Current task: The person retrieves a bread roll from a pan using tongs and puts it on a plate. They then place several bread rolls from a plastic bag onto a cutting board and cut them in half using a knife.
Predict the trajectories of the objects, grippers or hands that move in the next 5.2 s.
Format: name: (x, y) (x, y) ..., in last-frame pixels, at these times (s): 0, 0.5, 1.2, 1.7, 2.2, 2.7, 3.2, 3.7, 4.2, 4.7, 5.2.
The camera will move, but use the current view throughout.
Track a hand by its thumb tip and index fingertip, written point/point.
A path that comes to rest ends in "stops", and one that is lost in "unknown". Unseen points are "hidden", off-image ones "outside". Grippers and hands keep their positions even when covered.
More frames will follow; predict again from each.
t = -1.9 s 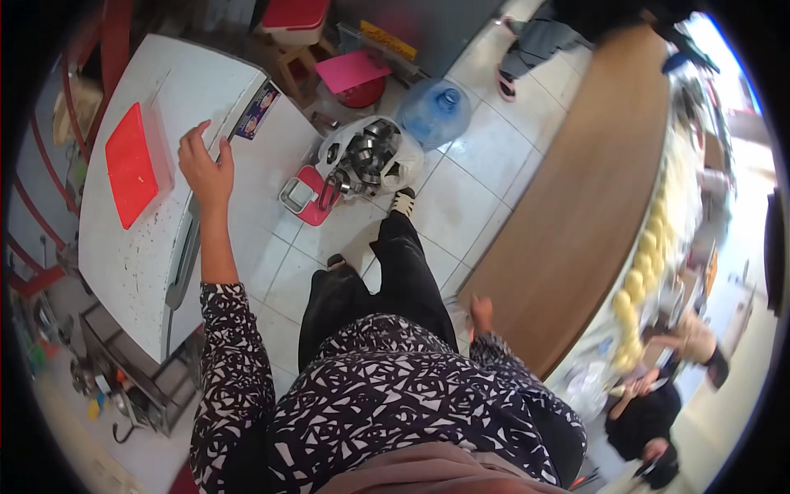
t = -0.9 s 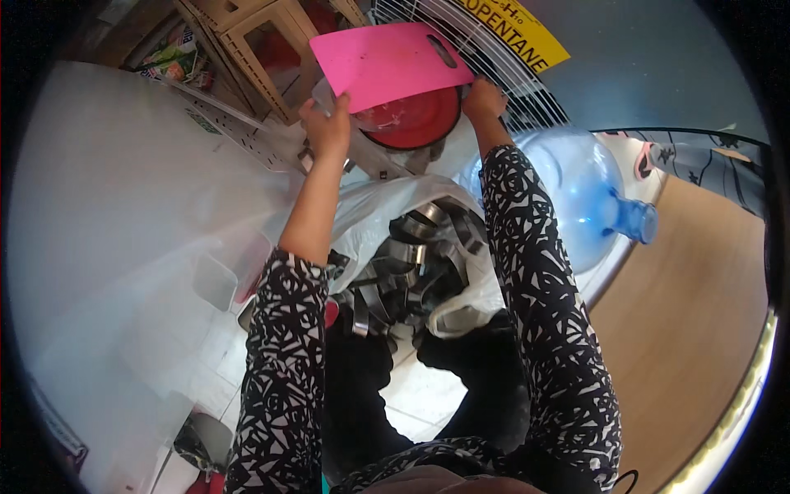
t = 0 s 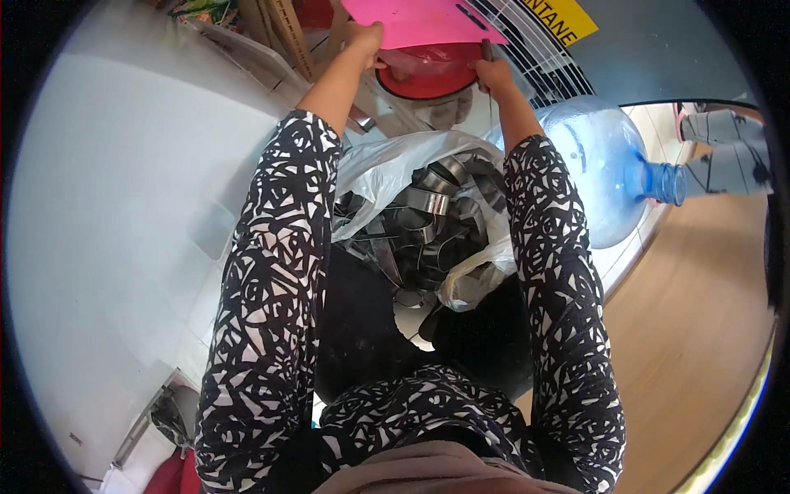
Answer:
pink cutting board: (422, 20) (437, 28) (453, 38) (556, 198) (534, 220) (627, 241) (625, 256) (619, 235) (628, 206) (582, 137) hidden
red plate with black rim: (427, 67) (517, 98) (617, 224) (623, 260) (625, 230) (643, 267) (632, 280) (628, 264) (643, 229) (593, 130) hidden
small knife with dark handle: (488, 56) (556, 50) (676, 252) (613, 286) (629, 278) (653, 360) (641, 367) (647, 341) (658, 298) (624, 204) hidden
long bread knife with wooden handle: hidden hidden hidden hidden hidden hidden hidden hidden hidden (387, 90) (306, 398)
clear plastic jug: hidden (454, 116) (454, 116) (454, 116) (460, 118) (462, 119) (453, 116) (454, 113) (429, 91) stops
left hand: (387, 23)/(375, 22) (408, 34)/(400, 35) (430, 37)/(422, 27) (538, 247)/(544, 215) (410, 48)/(408, 53) (442, 72)/(426, 74) (438, 66)/(431, 70) (417, 57)/(412, 52) (427, 41)/(411, 38) (431, 132)/(430, 117) (317, 432)/(309, 412)
right hand: (469, 59)/(476, 62) (538, 57)/(540, 62) (667, 245)/(663, 220) (654, 268)/(647, 246) (646, 261)/(647, 248) (657, 334)/(673, 316) (651, 342)/(664, 331) (654, 316)/(664, 303) (661, 276)/(668, 263) (618, 177)/(617, 176) unknown

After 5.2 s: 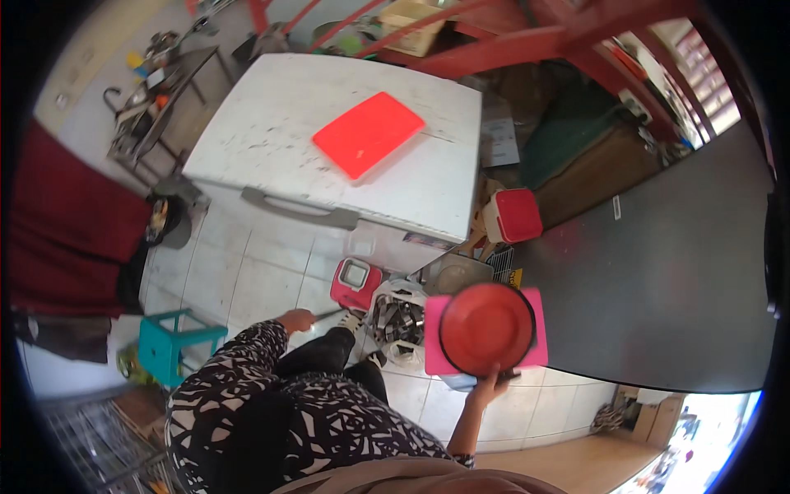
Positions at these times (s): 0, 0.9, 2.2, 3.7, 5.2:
pink cutting board: (484, 332) (266, 152) (230, 156) stops
red plate with black rim: (488, 330) (278, 142) (268, 132) hidden (238, 132)
small knife with dark handle: (504, 377) (343, 155) (334, 195) stops
long bread knife with wooden handle: (321, 317) (197, 305) (215, 286) (290, 342) (283, 140)
left hand: (309, 325)/(311, 321) (199, 313)/(199, 324) (205, 298)/(202, 299) (272, 360)/(273, 358) (219, 136)/(222, 131)
right hand: (497, 360)/(510, 358) (303, 141)/(321, 134) (298, 187)/(291, 165) (378, 345)/(395, 337) (257, 177)/(280, 163)

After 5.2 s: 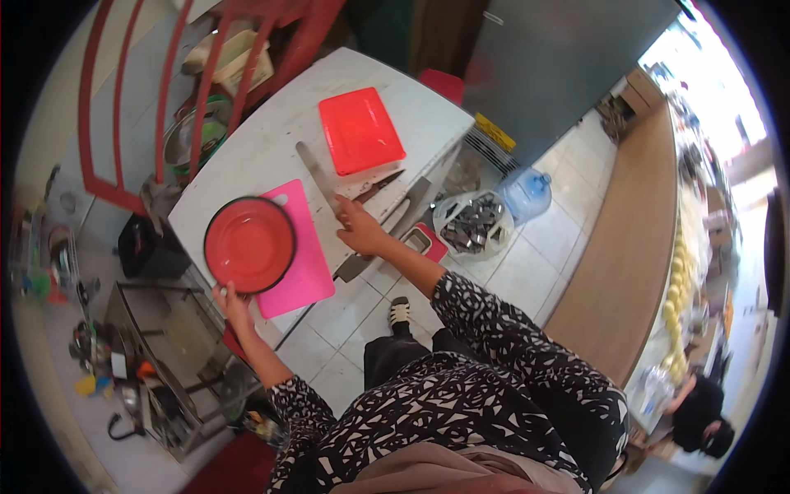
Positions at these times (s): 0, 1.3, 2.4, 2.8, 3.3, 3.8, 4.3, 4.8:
red plate with black rim: (249, 245) (636, 404) (659, 462) (676, 452) (700, 407) (708, 382) (715, 365) (720, 347)
left hand: (229, 277)/(222, 274) (651, 409)/(654, 407) (670, 448)/(668, 449) (677, 441)/(675, 441) (702, 408)/(703, 405) (711, 385)/(711, 379) (710, 378)/(708, 367) (722, 362)/(719, 351)
right hand: (340, 228)/(340, 199) (526, 460)/(529, 456) (662, 456)/(664, 453) (620, 455)/(617, 452) (639, 436)/(632, 439) (675, 394)/(671, 392) (696, 356)/(695, 356) (709, 332)/(709, 332)

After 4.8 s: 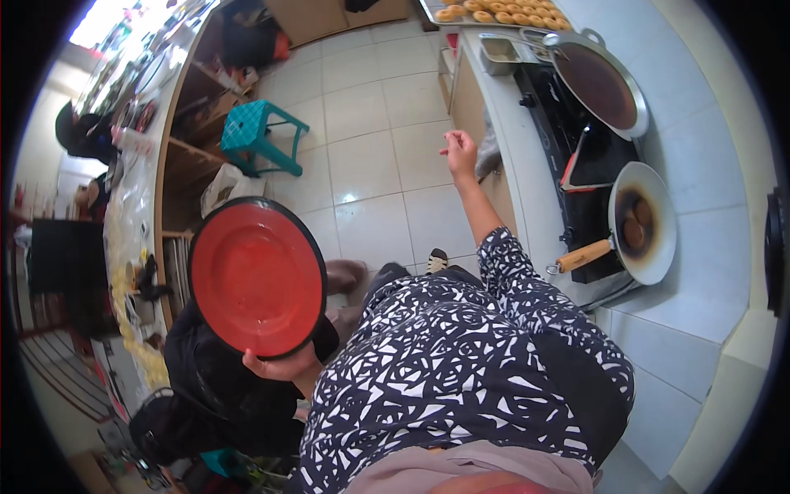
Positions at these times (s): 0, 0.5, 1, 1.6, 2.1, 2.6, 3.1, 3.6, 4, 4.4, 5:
red plate with black rim: (257, 277) (302, 52) outside outside outside outside outside outside (516, 3) (506, 6) (596, 121)
metal tongs with red and black grips: (576, 169) (576, 169) (576, 169) (576, 169) (576, 169) (595, 180) (652, 240) (655, 274) (647, 270) (650, 269) (675, 232)
round brown patty: (641, 212) (641, 212) (641, 212) (641, 212) (641, 212) (641, 212) (641, 212) (664, 233) (655, 231) (658, 231) (675, 163)
round brown patty: (634, 233) (634, 233) (634, 233) (634, 233) (634, 233) (634, 233) (634, 233) (634, 233) (634, 233) (653, 232) (669, 166)
left hand: (245, 348)/(244, 302) (258, 81)/(273, 62) outside outside outside outside outside outside outside (450, 4)/outside (547, 86)/(567, 97)
right hand: (446, 133)/(446, 132) (544, 140)/(565, 139) (400, 34)/(406, 32) (346, 32)/(349, 27) (544, 90)/(549, 96) (580, 177)/(604, 192) (649, 249)/(661, 252) (651, 284)/(661, 284) (641, 282)/(657, 278) (646, 285)/(657, 281) (675, 254)/(688, 246)

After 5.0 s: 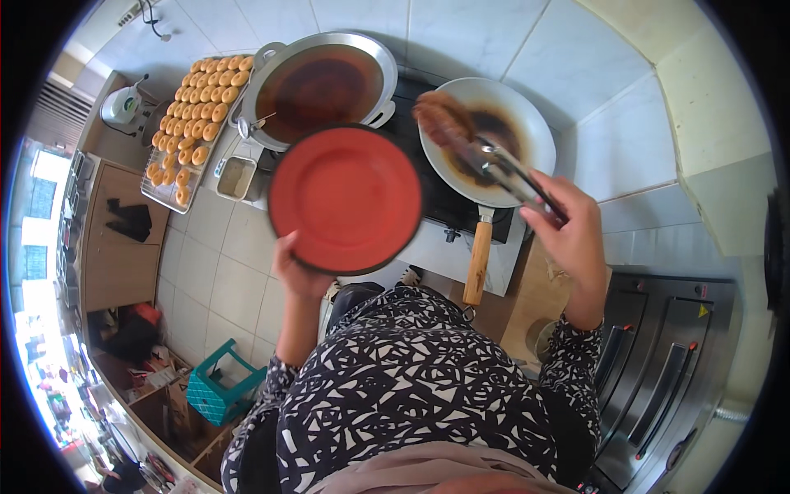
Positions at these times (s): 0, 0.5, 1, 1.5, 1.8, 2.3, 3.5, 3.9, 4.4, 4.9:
red plate with black rim: (344, 199) (345, 194) (420, 311) (490, 359) (495, 305) (505, 266) stops
metal tongs with red and black grips: (509, 173) (447, 211) (563, 366) (594, 390) (580, 350) (568, 338) (572, 326) (561, 330) (548, 361) (560, 383)
frying pan with wooden handle: (489, 141) (489, 141) (489, 141) (489, 141) (489, 141) (489, 141) (481, 116) (471, 110) (476, 110) (471, 145)
round brown patty: (442, 116) (331, 177) (408, 253) (491, 344) (491, 285) (502, 246) (518, 256) stops
left hand: (285, 232)/(305, 205) (293, 235)/(312, 197) (319, 268)/(370, 249) (449, 330)/(468, 335) (459, 285)/(474, 281) (476, 243)/(472, 240) (453, 203)/(453, 198) (406, 210)/(407, 198) (398, 198)/(400, 188) (378, 248)/(383, 237)
right hand: (528, 206)/(533, 173) (474, 261)/(497, 201) (516, 389)/(567, 391) (561, 404)/(594, 407) (555, 377)/(591, 372) (542, 368)/(579, 357) (544, 353)/(582, 346) (530, 351)/(572, 352) (516, 374)/(555, 384) (531, 396)/(563, 407)

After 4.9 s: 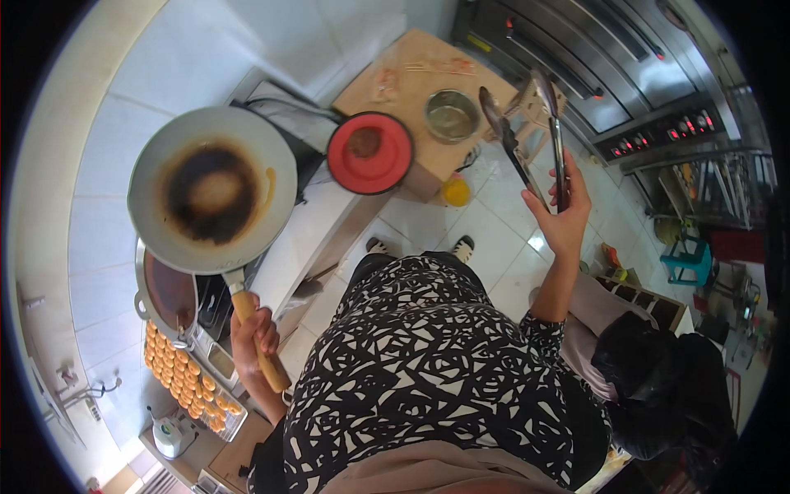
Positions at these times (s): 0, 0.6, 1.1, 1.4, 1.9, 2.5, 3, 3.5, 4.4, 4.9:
metal tongs with red and black grips: (531, 142) (626, 185) (643, 191) (642, 165) (623, 153) (588, 166) (587, 166) (586, 172) (578, 173) (589, 157)
frying pan with wooden handle: (212, 190) (389, 123) (478, 18) (454, 19) (439, 42) (431, 53) (434, 51) (434, 53) (441, 68) (456, 49)
left hand: (259, 310)/(257, 299) (381, 279)/(383, 264) (471, 73)/(471, 73) (448, 53)/(443, 53) (441, 69)/(442, 71) (443, 83)/(440, 85) (444, 80)/(441, 83) (443, 82)/(442, 83) (448, 97)/(448, 99) (457, 63)/(454, 63)
right hand: (528, 191)/(567, 151) (615, 218)/(645, 200) (634, 212)/(657, 205) (637, 188)/(658, 180) (620, 174)/(639, 165) (588, 184)/(607, 175) (586, 185)/(605, 176) (584, 191)/(605, 181) (577, 195)/(599, 186) (586, 180)/(610, 166)

